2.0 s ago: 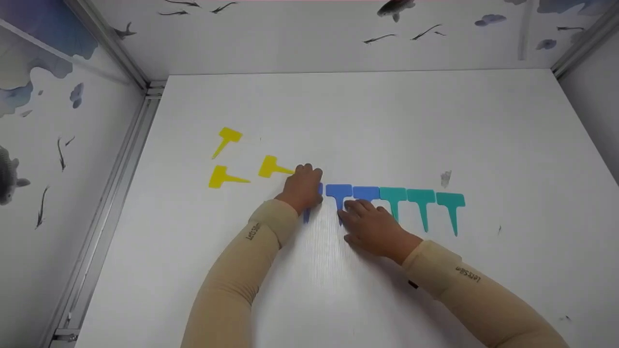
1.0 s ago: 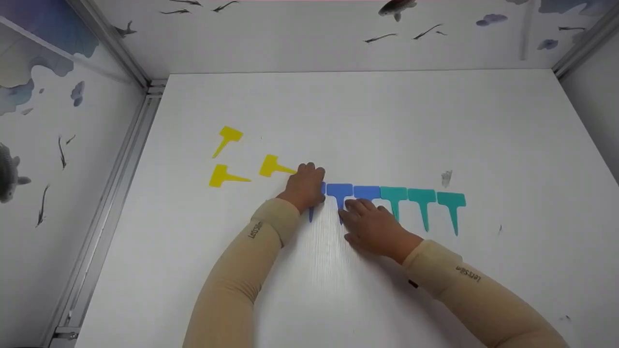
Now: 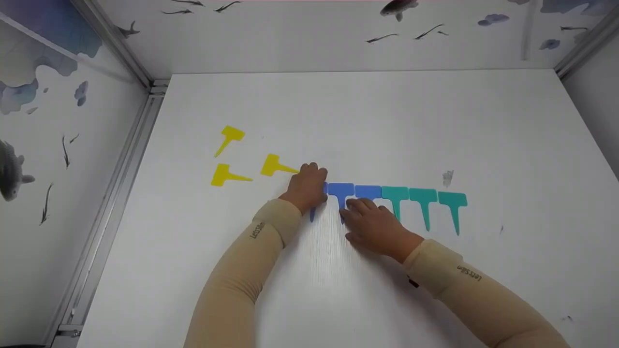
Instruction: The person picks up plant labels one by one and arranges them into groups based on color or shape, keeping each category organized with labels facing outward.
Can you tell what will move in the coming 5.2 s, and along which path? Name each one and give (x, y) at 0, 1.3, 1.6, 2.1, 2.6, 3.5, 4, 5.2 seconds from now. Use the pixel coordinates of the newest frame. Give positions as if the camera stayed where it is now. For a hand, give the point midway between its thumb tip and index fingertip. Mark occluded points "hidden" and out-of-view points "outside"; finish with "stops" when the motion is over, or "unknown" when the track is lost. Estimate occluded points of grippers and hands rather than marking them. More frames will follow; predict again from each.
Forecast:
left hand: (329, 188) (315, 180) (304, 176) (293, 175) (284, 171) (273, 168) (273, 166) (278, 162)

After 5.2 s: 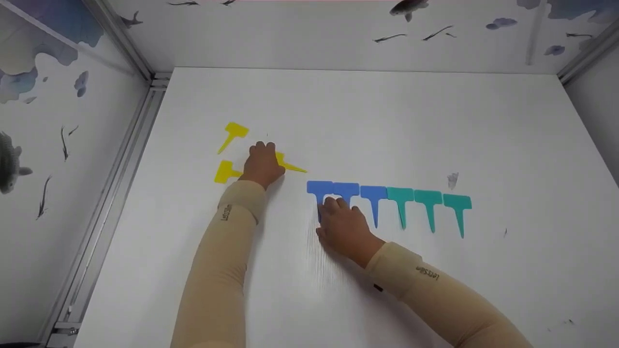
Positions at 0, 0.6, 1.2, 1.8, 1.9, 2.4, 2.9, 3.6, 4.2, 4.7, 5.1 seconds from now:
yellow T-shaped plant label: (281, 164) (281, 164) (280, 165) (280, 165) (280, 165) (279, 165) (277, 167) (274, 166) (279, 175) (284, 186) (285, 192)
left hand: (283, 160) (283, 162) (284, 161) (283, 160) (284, 160) (282, 159) (280, 161) (278, 161) (286, 170) (292, 177) (296, 181)

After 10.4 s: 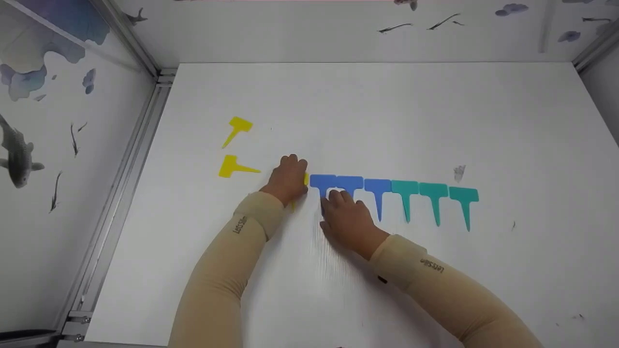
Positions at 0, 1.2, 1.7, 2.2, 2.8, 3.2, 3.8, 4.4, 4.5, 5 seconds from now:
left hand: (310, 178) (300, 176) (283, 171) (260, 166) (247, 161) (240, 159) stops
right hand: (327, 211) (324, 210) (317, 213) (312, 215) (310, 214) stops

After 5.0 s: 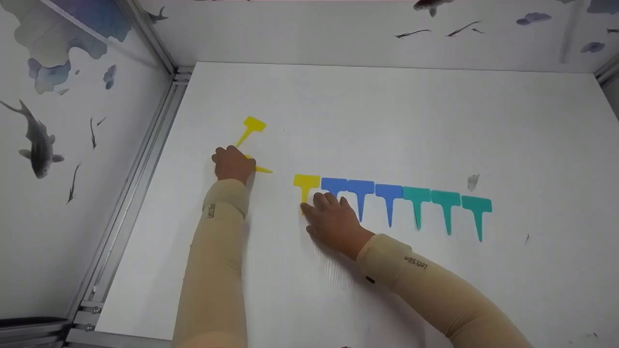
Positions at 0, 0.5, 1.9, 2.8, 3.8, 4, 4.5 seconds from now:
yellow T-shaped plant label: (248, 167) (247, 168) (248, 172) (252, 177) (266, 181) stops
left hand: (250, 161) (251, 162) (252, 163) (261, 168) (280, 176) stops

